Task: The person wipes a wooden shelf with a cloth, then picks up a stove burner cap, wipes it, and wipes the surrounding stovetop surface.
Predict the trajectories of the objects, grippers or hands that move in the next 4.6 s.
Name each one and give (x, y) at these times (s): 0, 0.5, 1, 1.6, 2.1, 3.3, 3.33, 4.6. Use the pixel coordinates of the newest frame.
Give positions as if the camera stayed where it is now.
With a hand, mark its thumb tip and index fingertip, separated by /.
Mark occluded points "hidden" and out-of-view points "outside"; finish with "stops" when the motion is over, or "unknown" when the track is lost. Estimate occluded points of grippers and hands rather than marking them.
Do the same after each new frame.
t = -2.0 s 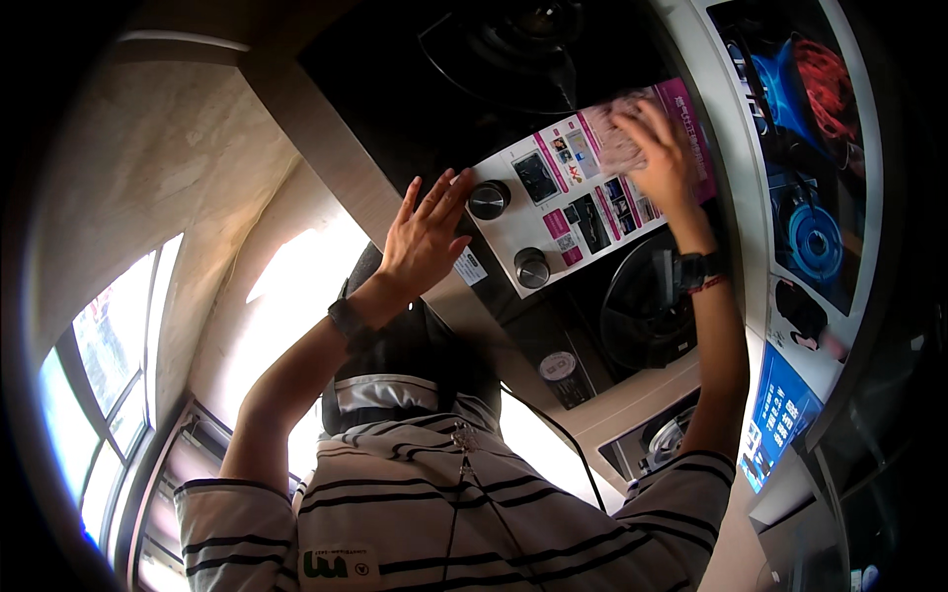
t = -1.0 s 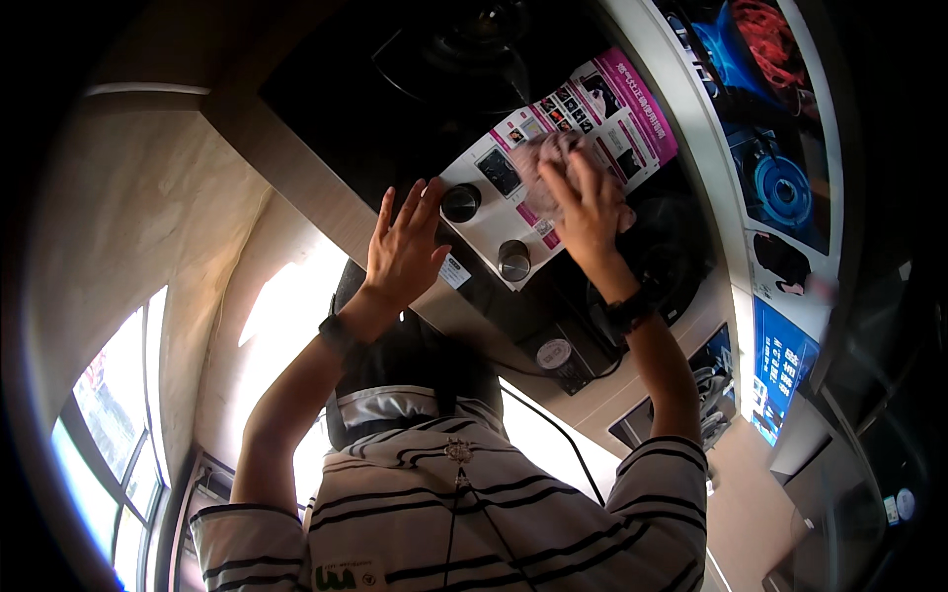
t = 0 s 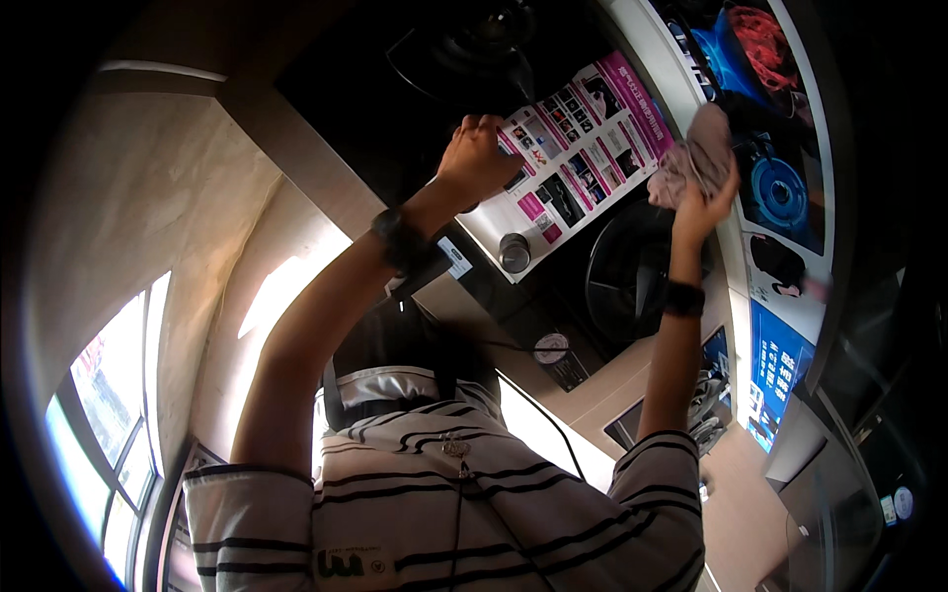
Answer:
pink cloth: (692, 163) (690, 295) (691, 301) (701, 283) (674, 127) (571, 122) (569, 123) (549, 176)
pink and white instruction sheet: (563, 166) (558, 176) (567, 186) (502, 260) (474, 271) (453, 308) (453, 309) (467, 319)
left hand: (508, 163)/(498, 118) (524, 148)/(508, 116) (544, 174)/(552, 152) (436, 270)/(448, 237) (394, 291)/(397, 277) (427, 324)/(420, 308) (428, 325)/(420, 308) (446, 325)/(438, 308)
right hand: (690, 170)/(724, 151) (701, 296)/(729, 292) (699, 306)/(725, 300) (720, 288)/(741, 277) (675, 124)/(698, 99) (568, 142)/(547, 104) (565, 145)/(542, 106) (561, 209)/(526, 195)

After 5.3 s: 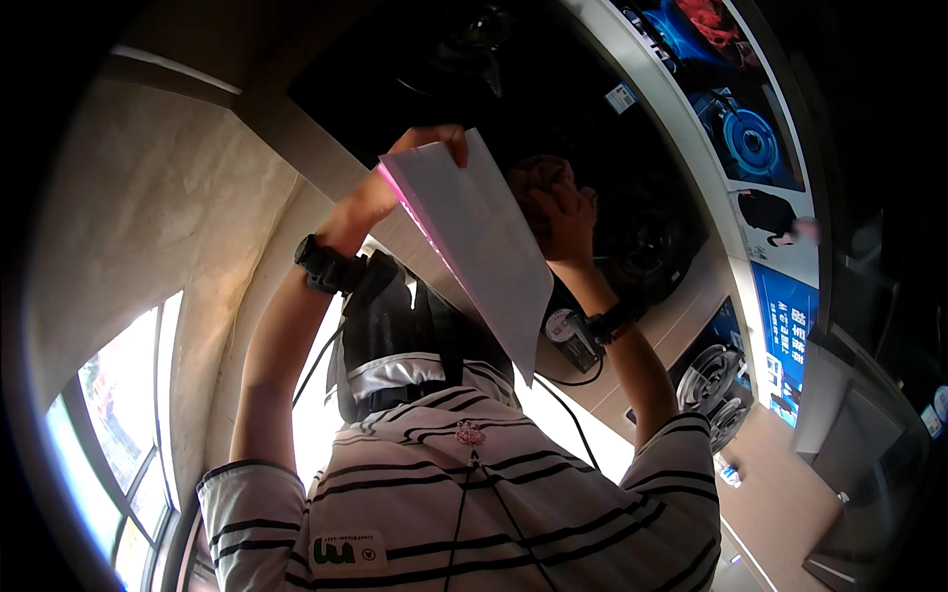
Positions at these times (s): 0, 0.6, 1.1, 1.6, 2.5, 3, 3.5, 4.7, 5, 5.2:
pink cloth: (544, 192) (563, 258) (631, 150) (564, 168) (548, 256) (526, 298) (521, 312) (420, 232) (406, 243) (422, 236)
pink and white instruction sheet: (481, 237) (484, 221) (471, 193) (469, 211) (498, 175) (538, 170) (543, 143) (563, 145) (556, 147) (554, 150)
left hand: (455, 168)/(448, 171) (460, 149)/(447, 162) (437, 147)/(431, 154) (429, 140)/(419, 158) (461, 112)/(471, 126) (516, 115)/(507, 70) (450, 167)/(445, 168) (491, 154)/(491, 145) (492, 152)/(484, 149) (488, 158)/(478, 151)
right hand: (535, 222)/(534, 191) (545, 291)/(555, 258) (644, 138)/(656, 120) (547, 154)/(572, 132) (553, 234)/(582, 208) (524, 318)/(545, 286) (523, 329)/(533, 297) (405, 177)/(425, 157) (395, 203)/(423, 161) (418, 236)/(453, 183)

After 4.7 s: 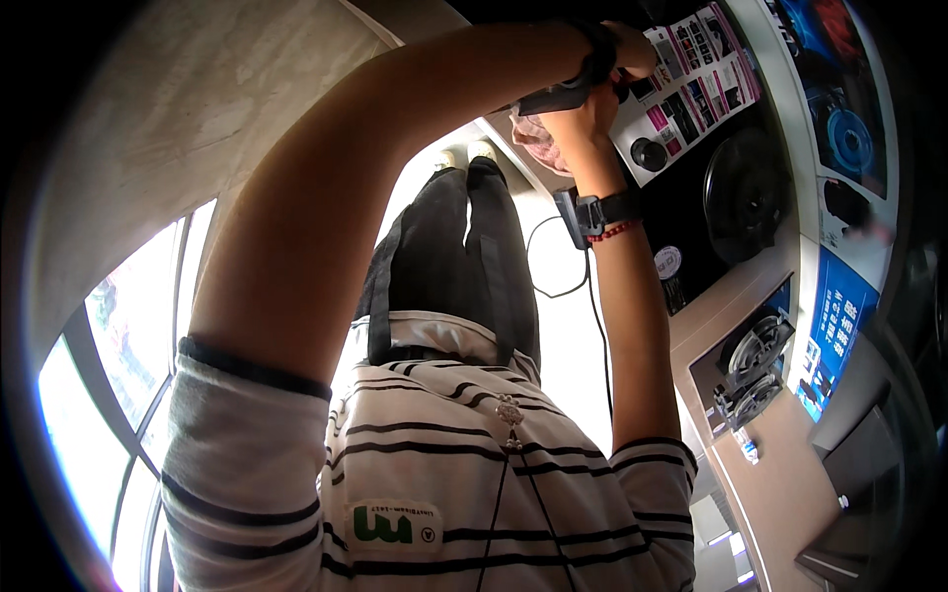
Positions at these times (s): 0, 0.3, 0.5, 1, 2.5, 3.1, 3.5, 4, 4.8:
pink cloth: (542, 139) (529, 146) (544, 143) (601, 192) (605, 214) (627, 239) (693, 292) (723, 279) (729, 268)
pink and white instruction sheet: (684, 89) (684, 89) (683, 91) (673, 93) (678, 96) (674, 101) (688, 112) stops
left hand: (617, 78)/(618, 69) (627, 75)/(617, 70) (625, 80)/(610, 70) (609, 79)/(596, 75) (613, 113)/(618, 113) (594, 122)/(606, 119) (658, 215)/(662, 200) (570, 232)/(571, 222) (602, 314)/(599, 298)
right hand: (534, 77)/(561, 61) (523, 101)/(563, 64) (541, 142)/(587, 95) (608, 203)/(635, 173) (597, 225)/(614, 184) (625, 253)/(650, 218) (698, 285)/(725, 272) (731, 268)/(752, 258) (740, 255)/(754, 239)

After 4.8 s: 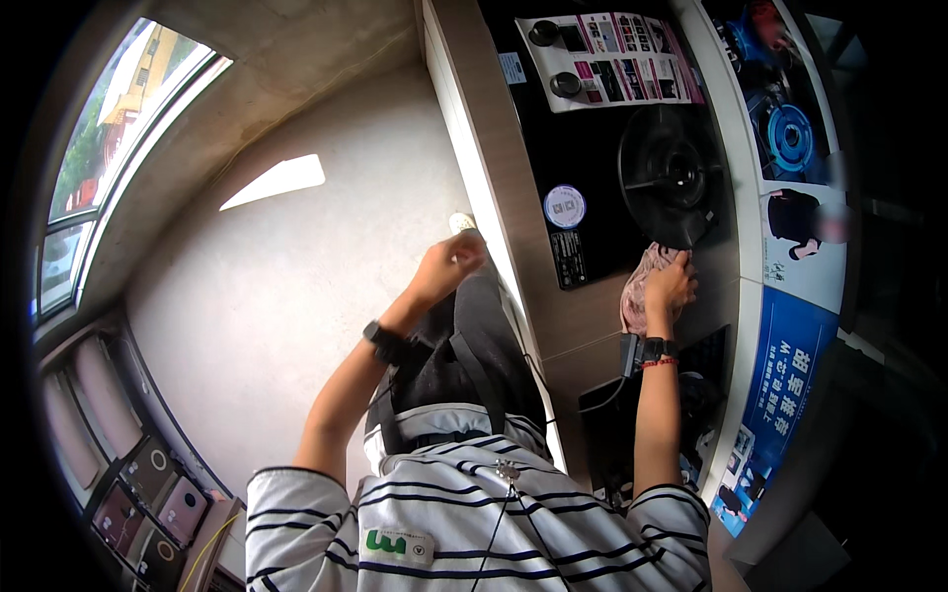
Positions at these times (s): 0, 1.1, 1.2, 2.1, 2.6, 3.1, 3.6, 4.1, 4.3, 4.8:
pink cloth: (650, 284) (647, 278) (649, 278) (651, 275) (650, 278) (653, 287) (576, 182) (582, 187) (594, 194) (630, 211)
black ring-shaped burner grate: (674, 175) (669, 167) (672, 167) (572, 222) (545, 240) (544, 239) (551, 241) (550, 237) stops
left hand: (481, 257)/(484, 242) (662, 199)/(659, 190) (668, 197)/(664, 188) (522, 282)/(531, 257) (499, 288)/(507, 266) (502, 284)/(511, 269) (510, 268)/(515, 266) (510, 264)/(510, 265) stops
right hand: (665, 268)/(683, 254) (647, 258)/(671, 254) (648, 258)/(671, 254) (655, 259)/(674, 251) (646, 261)/(682, 249) (651, 284)/(670, 250) (581, 184)/(554, 167) (580, 202)/(566, 199) (597, 203)/(585, 200) (627, 205)/(622, 199)

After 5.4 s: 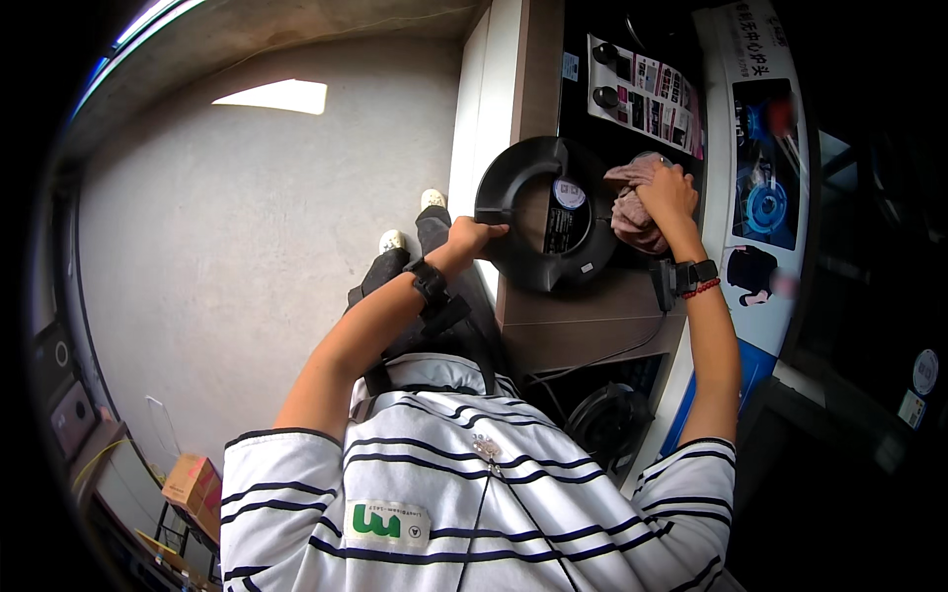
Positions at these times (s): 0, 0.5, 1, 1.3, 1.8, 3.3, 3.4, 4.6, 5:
pink cloth: (640, 201) (614, 170) (616, 178) (648, 205) (609, 191) (634, 168) (623, 165) (643, 271) (598, 261)
left hand: (506, 226)/(498, 233) (502, 223)/(494, 228) (486, 211)/(473, 217) (487, 211)/(473, 215) (488, 208)/(478, 210) (492, 212)/(478, 216) stops
right hand: (646, 185)/(654, 165) (621, 198)/(612, 193) (598, 217)/(599, 214) (634, 224)/(633, 220) (627, 226)/(599, 206) (644, 177)/(631, 170) (637, 173)/(624, 165) (653, 258)/(645, 241) (593, 269)/(604, 233)

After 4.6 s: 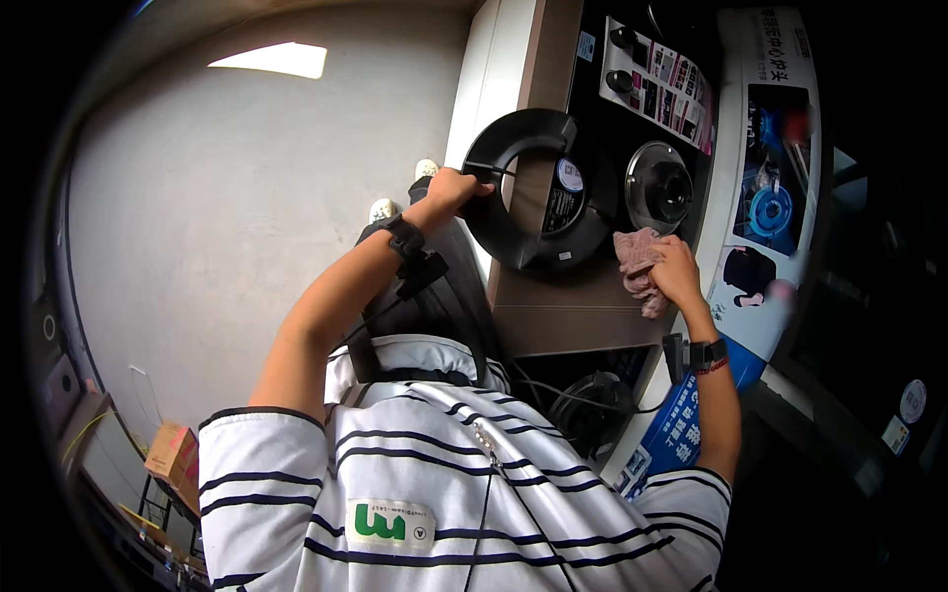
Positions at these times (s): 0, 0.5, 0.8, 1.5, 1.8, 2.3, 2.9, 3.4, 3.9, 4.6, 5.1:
pink cloth: (643, 268) (599, 252) (592, 253) (560, 288) (593, 261) (557, 259) (553, 302) (556, 265) (540, 317) (520, 288) (505, 288)
black ring-shaped burner grate: (539, 189) (539, 193) (538, 193) (539, 191) (541, 192) (541, 190) (537, 200) (542, 200) (542, 199) (553, 212) (556, 212)
left hand: (489, 189)/(473, 193) (490, 187)/(477, 196) (491, 188)/(482, 195) (493, 185)/(485, 190) (494, 186)/(486, 192) (494, 185)/(483, 190) (492, 192)/(480, 198) (496, 191)/(483, 198) (499, 197)/(493, 202) (508, 222)/(509, 222) (509, 220)/(505, 211)
right hand: (655, 256)/(648, 238) (593, 260)/(608, 225) (580, 264)/(599, 221) (560, 287)/(573, 255) (582, 272)/(601, 233) (561, 280)/(549, 262) (564, 325)/(544, 304) (557, 283)/(549, 263) (541, 327)/(543, 286) (520, 297)/(554, 275) (508, 286)/(514, 278)

